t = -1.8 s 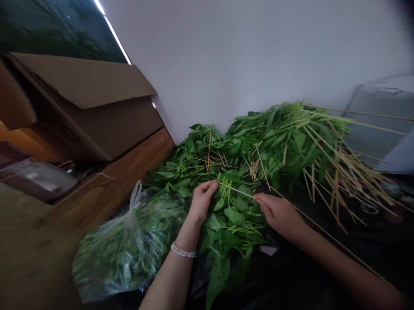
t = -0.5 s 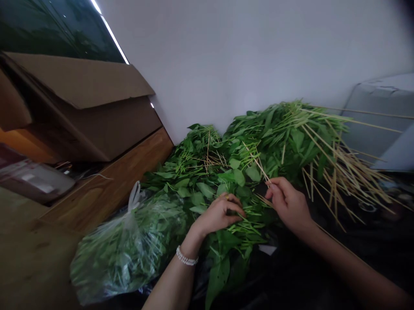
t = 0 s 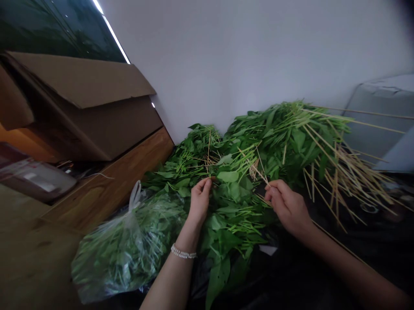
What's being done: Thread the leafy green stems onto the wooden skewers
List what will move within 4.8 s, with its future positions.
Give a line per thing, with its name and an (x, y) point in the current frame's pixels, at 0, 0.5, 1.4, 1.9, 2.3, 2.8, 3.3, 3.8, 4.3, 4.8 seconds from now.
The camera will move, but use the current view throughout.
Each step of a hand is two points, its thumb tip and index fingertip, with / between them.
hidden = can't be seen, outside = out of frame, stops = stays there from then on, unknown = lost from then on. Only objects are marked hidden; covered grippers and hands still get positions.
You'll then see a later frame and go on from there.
wooden skewer with leafy greens: (260, 174) (250, 192) (245, 194) (245, 195) (246, 195) (246, 195) (246, 196) (246, 196) (257, 176) (265, 171)
leafy green stem: (212, 189) (197, 188) (213, 191) (214, 191) (215, 191) (216, 193) (217, 193) (218, 193) hidden hidden
left hand: (213, 179)/(215, 178) (193, 176)/(190, 177) (212, 180)/(212, 178) (214, 181)/(213, 180) (214, 181)/(214, 181) (217, 183)/(217, 183) (218, 184)/(218, 185) (220, 184)/(220, 187) (223, 185)/(221, 184) (244, 210)/(243, 209)
right hand: (271, 189)/(266, 191) (262, 199)/(259, 205) (258, 202)/(255, 205) (258, 202)/(255, 206) (258, 203)/(255, 207) (258, 202)/(256, 207) (259, 203)/(256, 208) (259, 204)/(256, 208) (269, 190)/(264, 192) (274, 186)/(269, 187)

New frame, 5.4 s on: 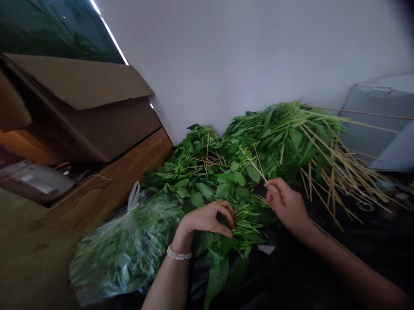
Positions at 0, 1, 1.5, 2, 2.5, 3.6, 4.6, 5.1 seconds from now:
wooden skewer with leafy greens: (260, 172) (259, 172) (239, 198) (239, 189) (272, 159) stops
leafy green stem: (232, 226) (225, 191) (218, 193) (218, 186) (224, 186) stops
left hand: (236, 240)/(238, 232) (227, 192)/(224, 188) (222, 186)/(226, 187) (221, 185)/(219, 173) (224, 186)/(224, 176) (221, 185)/(223, 178) (222, 185)/(224, 182) (222, 186)/(224, 182)
right hand: (269, 187)/(265, 188) (269, 188)/(264, 192) (251, 207)/(246, 210) (257, 198)/(253, 202) (275, 181)/(276, 171) (279, 197)/(279, 202) (277, 205)/(282, 205) (278, 196)/(278, 200)

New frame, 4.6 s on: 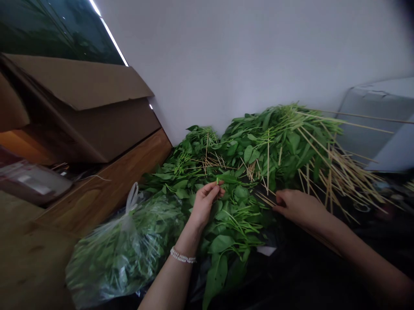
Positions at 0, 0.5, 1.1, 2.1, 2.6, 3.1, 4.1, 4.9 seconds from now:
wooden skewer: hidden (278, 202) (283, 209) (284, 207) (285, 207) (285, 207) (281, 206) (279, 209)
leafy green stem: hidden hidden hidden hidden hidden (238, 215) (225, 189) (233, 196)
left hand: (221, 187)/(223, 183) (221, 187)/(223, 183) (224, 188)/(227, 187) (246, 220)/(246, 213) (230, 193)/(231, 193) (249, 221)/(248, 213) (226, 191)/(224, 181) (234, 195)/(234, 191)
right hand: (275, 206)/(281, 206) (276, 197)/(276, 201) (259, 200)/(255, 200) (261, 198)/(257, 198) (261, 197)/(257, 198) (261, 198)/(258, 199) (261, 198)/(251, 191) (259, 203)/(248, 195)

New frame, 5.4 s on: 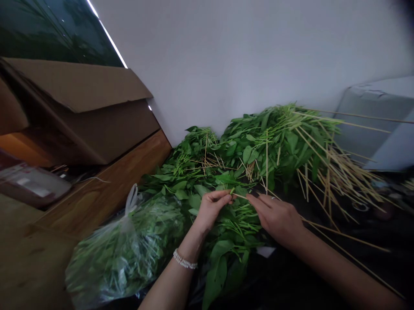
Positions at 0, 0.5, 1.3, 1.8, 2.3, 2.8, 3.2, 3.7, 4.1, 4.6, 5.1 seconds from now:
wooden skewer: (278, 210) (278, 213) (271, 209) (271, 210) (269, 213) (273, 201) (271, 204) (271, 207) stops
leafy green stem: (232, 196) (233, 198) (224, 195) (225, 196) (240, 205) (246, 198) (243, 200) hidden hidden hidden hidden
leafy green stem: hidden hidden hidden hidden hidden hidden (232, 208) (223, 195) stops
left hand: (233, 196)/(233, 192) (235, 199)/(235, 195) (225, 190)/(223, 188) (227, 192)/(226, 191) (244, 205)/(242, 203) (234, 202)/(233, 191) (232, 207)/(234, 201) (225, 191)/(225, 186) (223, 188)/(227, 187) stops
right hand: (258, 204)/(247, 196) (258, 206)/(247, 198) (260, 205)/(247, 197) (259, 207)/(248, 199) (255, 209)/(244, 202) (264, 197)/(255, 191) (261, 201)/(252, 195) (259, 203)/(250, 197) (260, 204)/(249, 198) stops

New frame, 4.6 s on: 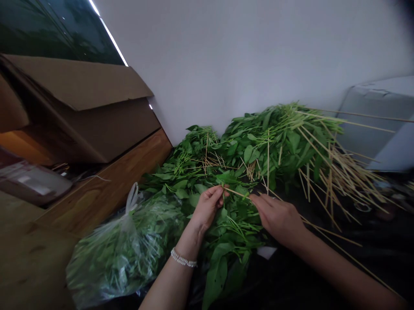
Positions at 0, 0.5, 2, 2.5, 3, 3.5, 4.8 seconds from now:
wooden skewer: (272, 208) (272, 208) (277, 195) (282, 191) (278, 194) (270, 207) (270, 209)
leafy green stem: hidden hidden hidden (241, 208) (229, 193) (222, 191) (225, 195)
left hand: (225, 188)/(229, 187) (226, 189)/(228, 189) (231, 192)/(230, 186) (243, 210)/(247, 202) (232, 195)/(230, 188) (223, 187)/(224, 181) (225, 189)/(224, 187)
right hand: (261, 205)/(250, 198) (263, 206)/(249, 198) (267, 193)/(260, 186) (272, 188)/(265, 179) (267, 191)/(261, 184) (260, 203)/(249, 196) (262, 206)/(248, 198)

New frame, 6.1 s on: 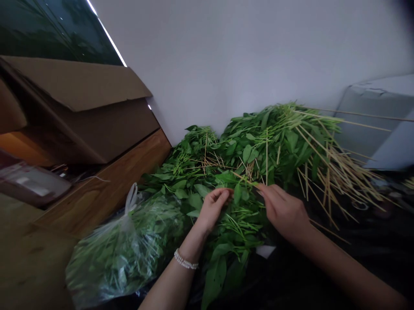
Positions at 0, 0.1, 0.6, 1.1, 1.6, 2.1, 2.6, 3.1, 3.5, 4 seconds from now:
wooden skewer: (273, 195) (277, 191) (274, 196) (270, 201) (269, 207) (269, 207) (270, 209) (270, 211) stops
leafy green stem: hidden hidden (240, 214) (217, 193) (221, 196) (221, 196) (223, 196) (224, 197) stops
left hand: (231, 192)/(234, 192) (238, 199)/(239, 197) (244, 214)/(246, 211) (217, 185)/(217, 180) (221, 186)/(223, 185) (223, 187)/(223, 186) (224, 189)/(225, 186) (226, 190)/(225, 189) (227, 191)/(228, 193) (229, 192)/(229, 195)
right hand: (265, 195)/(255, 186) (268, 191)/(260, 182) (264, 194)/(257, 186) (262, 200)/(251, 192) (259, 203)/(247, 195) (260, 203)/(247, 196) (261, 205)/(247, 197) (260, 206)/(248, 201) stops

